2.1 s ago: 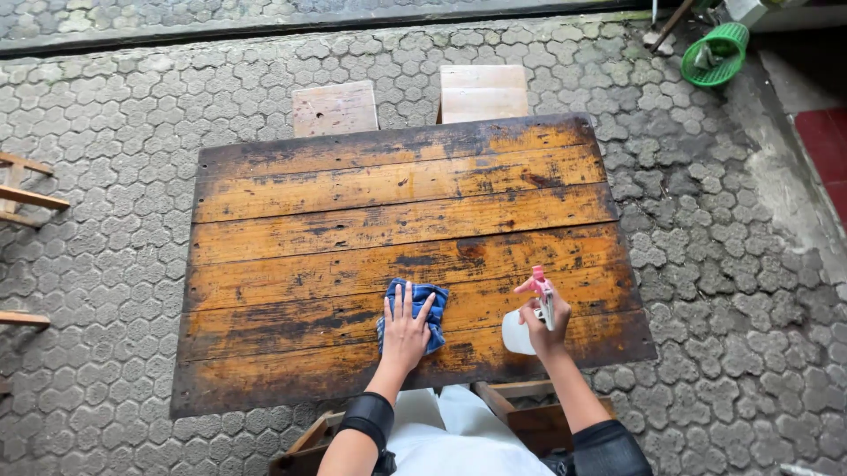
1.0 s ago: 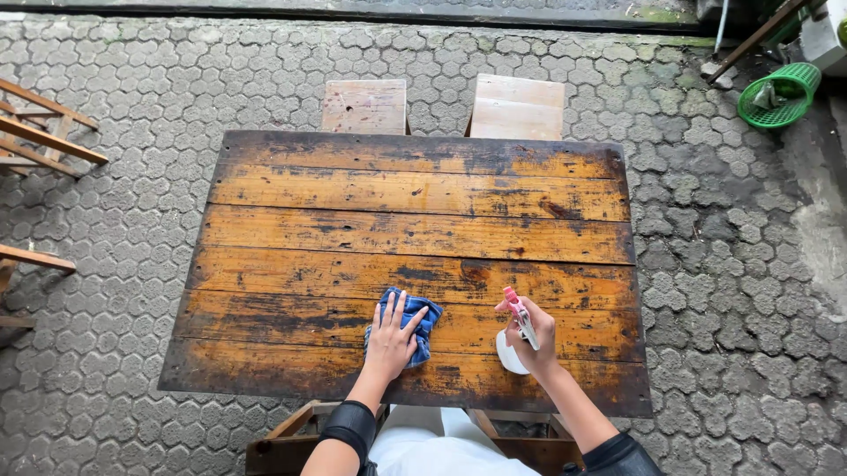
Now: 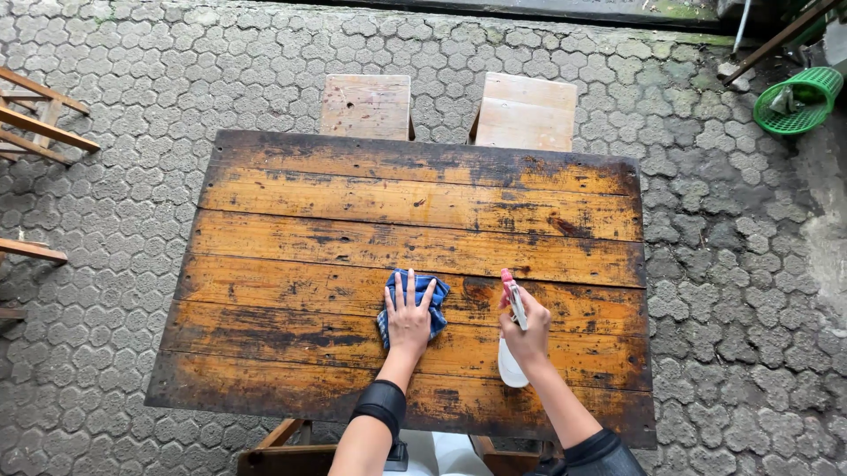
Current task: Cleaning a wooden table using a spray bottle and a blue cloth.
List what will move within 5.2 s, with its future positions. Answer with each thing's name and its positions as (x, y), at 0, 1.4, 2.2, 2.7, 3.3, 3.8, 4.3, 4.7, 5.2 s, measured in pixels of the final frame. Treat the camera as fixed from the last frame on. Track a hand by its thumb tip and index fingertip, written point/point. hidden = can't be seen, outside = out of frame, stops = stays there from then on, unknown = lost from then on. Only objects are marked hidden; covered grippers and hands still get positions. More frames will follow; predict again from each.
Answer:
blue cloth: (413, 307) (431, 235) (464, 189) (474, 252) (447, 260) (411, 344) (384, 357) (329, 378) (327, 372)
white spray bottle with pink nozzle: (513, 336) (509, 316) (530, 317) (520, 307) (517, 301) (534, 359) (519, 418) (474, 423) (486, 406)
left hand: (425, 307)/(433, 278) (449, 264)/(447, 223) (493, 195)/(478, 158) (492, 267)/(500, 233) (463, 272)/(468, 238) (426, 360)/(434, 324) (399, 371)/(404, 334) (346, 387)/(337, 350) (345, 378)/(335, 341)
right hand: (506, 311)/(503, 304) (510, 295)/(510, 273) (533, 310)/(536, 290) (523, 298)/(520, 280) (516, 288)/(515, 273) (529, 341)/(522, 318) (505, 406)/(489, 384) (458, 421)/(438, 399) (471, 395)/(461, 388)

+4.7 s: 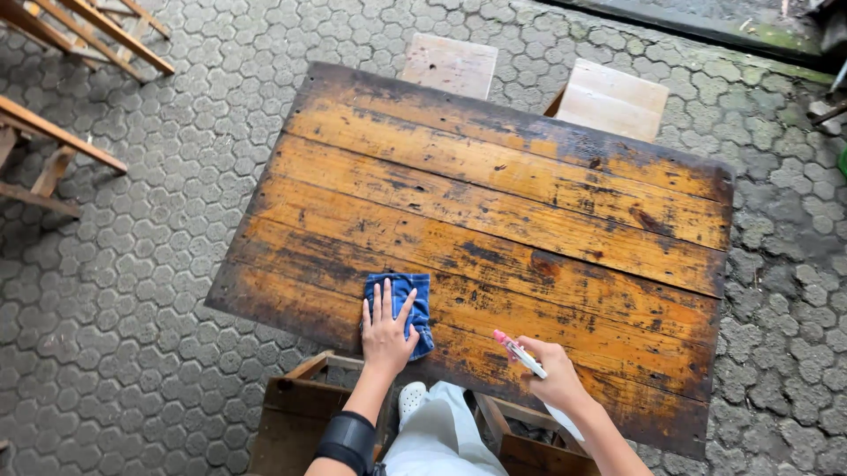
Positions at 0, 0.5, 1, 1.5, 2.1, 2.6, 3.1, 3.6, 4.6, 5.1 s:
blue cloth: (398, 313) (397, 307) (396, 303) (396, 302) (398, 292) (399, 253) (393, 204) (409, 215) (433, 252) (531, 328)
white spray bottle with pink nozzle: (544, 383) (559, 370) (583, 377) (587, 356) (539, 324) (492, 278) (486, 256) (481, 257) (651, 352) (651, 363)
left hand: (411, 326)/(412, 288) (412, 318)/(411, 279) (411, 312)/(410, 274) (415, 308)/(410, 271) (418, 295)/(410, 258) (419, 253)/(409, 218) (413, 205)/(403, 170) (428, 216)/(419, 180) (443, 262)/(448, 225) (542, 349)/(573, 321)
right hand: (526, 378)/(510, 353) (544, 357)/(535, 347) (559, 359)/(550, 344) (574, 342)/(560, 319) (531, 313)/(515, 288) (488, 268)/(477, 243) (481, 247)/(479, 228) (481, 242)/(474, 220) (660, 337)/(665, 320) (661, 345)/(670, 328)

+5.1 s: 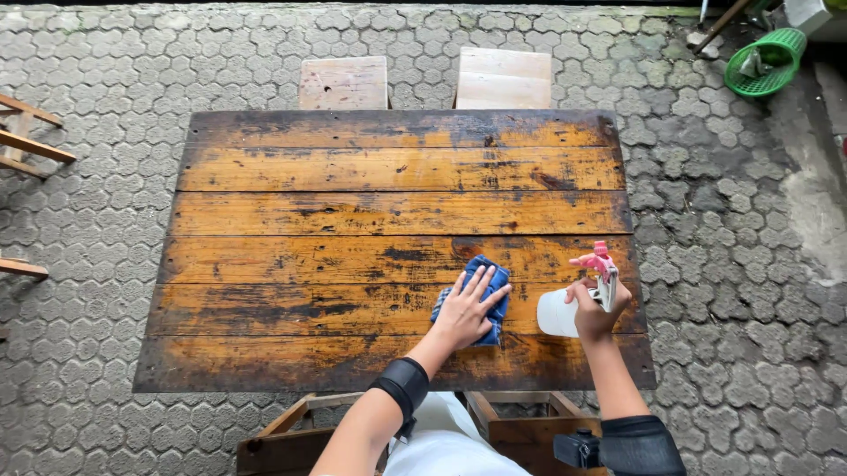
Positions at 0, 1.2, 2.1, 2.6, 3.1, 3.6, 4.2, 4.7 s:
blue cloth: (474, 303) (294, 304) (255, 313) (203, 316) (239, 318) (295, 307) (408, 316) (410, 321)
white spray bottle with pink nozzle: (576, 300) (496, 305) (321, 280) (285, 273) (307, 266) (384, 287) (519, 341) (533, 344)
left hand: (490, 319)/(509, 284) (316, 299)/(287, 268) (272, 321)/(253, 283) (225, 316)/(189, 287) (261, 323)/(239, 288) (319, 317)/(311, 277) (427, 335)/(436, 295) (431, 336)/(432, 296)
right hand: (580, 281)/(581, 263) (495, 291)/(492, 256) (312, 273)/(302, 259) (281, 266)/(260, 258) (303, 261)/(292, 237) (378, 281)/(373, 261) (521, 326)/(517, 308) (536, 329)/(538, 305)

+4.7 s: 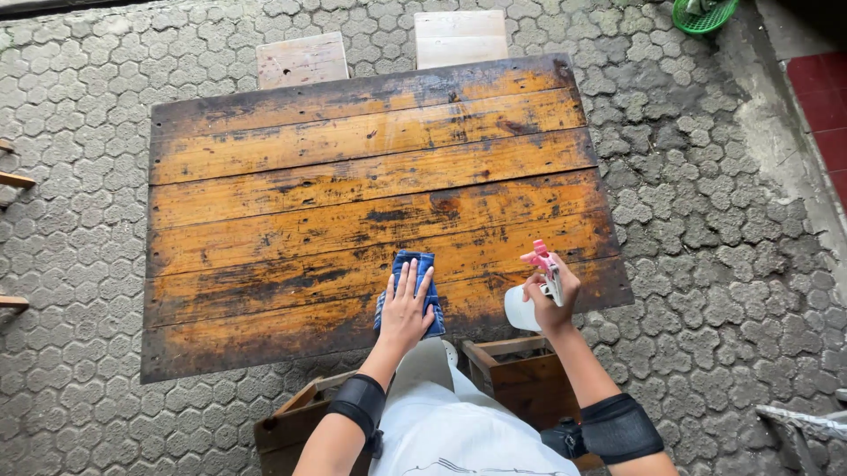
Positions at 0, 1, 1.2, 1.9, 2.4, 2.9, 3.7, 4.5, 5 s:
blue cloth: (410, 294) (436, 243) (438, 242) (429, 253) (431, 280) (433, 239) (411, 215) (427, 143) (422, 146)
white spray bottle with pink nozzle: (533, 294) (530, 252) (531, 258) (524, 282) (524, 283) (522, 276) (474, 224) (463, 179) (470, 152)
left hand: (432, 306)/(429, 266) (458, 251)/(451, 213) (460, 249)/(453, 212) (451, 259)/(440, 220) (458, 293)/(444, 250) (454, 252)/(440, 210) (429, 227)/(419, 190) (444, 150)/(432, 117) (448, 154)/(428, 119)
right hand: (534, 280)/(533, 256) (531, 238)/(527, 219) (530, 245)/(524, 228) (527, 270)/(521, 249) (522, 271)/(517, 253) (523, 260)/(519, 239) (476, 211)/(472, 193) (462, 170)/(461, 152) (472, 141)/(470, 124)

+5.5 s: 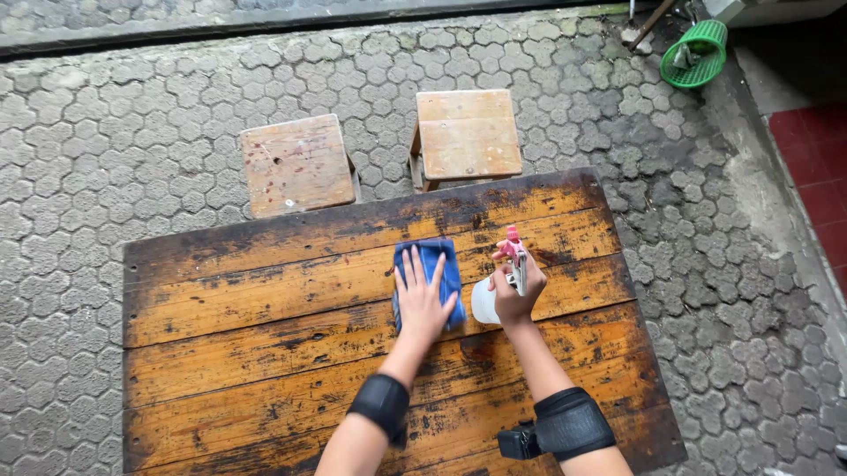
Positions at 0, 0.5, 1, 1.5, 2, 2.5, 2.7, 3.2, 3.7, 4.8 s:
blue cloth: (427, 284) (418, 252) (412, 378) (404, 393) (404, 458) outside (379, 469) outside (348, 372) (375, 276)
white spray bottle with pink nozzle: (498, 286) (498, 285) (493, 281) (494, 329) (505, 439) (506, 461) (502, 468) (484, 459) (481, 418) (460, 319)
left hand: (457, 294)/(440, 252) (446, 258)/(427, 220) (437, 388)/(425, 344) (427, 401)/(419, 360) (430, 462)/(423, 422) outside/(404, 463) (399, 465)/(395, 431) outside/(374, 447) (365, 369)/(354, 334) (400, 268)/(386, 238)
right hand: (501, 267)/(499, 246) (502, 265)/(499, 243) (495, 260)/(493, 239) (495, 304)/(494, 285) (499, 419)/(492, 409) (500, 439)/(490, 420) (493, 444)/(484, 426) (476, 440)/(458, 417) (458, 390)/(446, 376) (446, 300)/(432, 279)

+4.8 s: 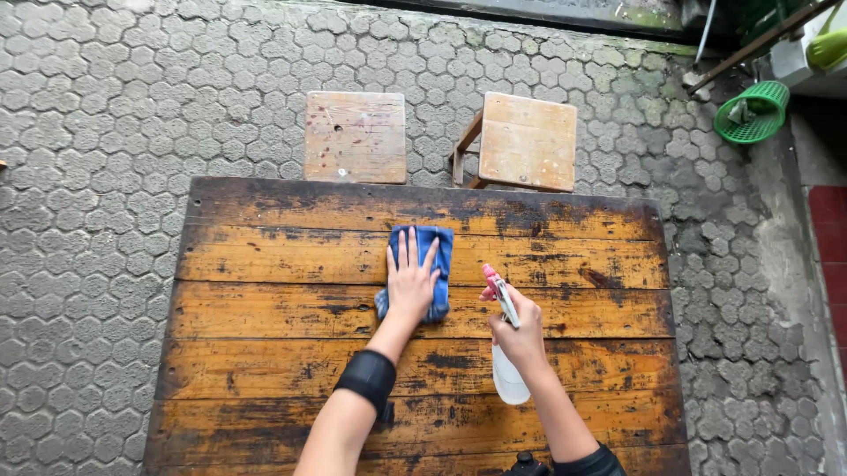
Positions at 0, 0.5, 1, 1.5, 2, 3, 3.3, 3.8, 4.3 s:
blue cloth: (416, 274) (427, 276) (432, 236) (423, 341) (418, 358) (416, 455) (425, 471) (486, 446) (490, 468)
white spray bottle with pink nozzle: (507, 341) (517, 342) (529, 365) (553, 398) (566, 456) outside outside outside outside
left hand: (441, 270)/(436, 237) (452, 269)/(445, 233) (457, 225)/(451, 191) (452, 341)/(449, 302) (447, 358)/(444, 320) (443, 458)/(438, 423) outside/(444, 440) (523, 448)/(530, 408) outside/(537, 442)
right hand: (495, 318)/(486, 293) (505, 320)/(495, 299) (517, 337)/(509, 316) (540, 367)/(533, 346) (547, 423)/(540, 401) outside outside outside outside

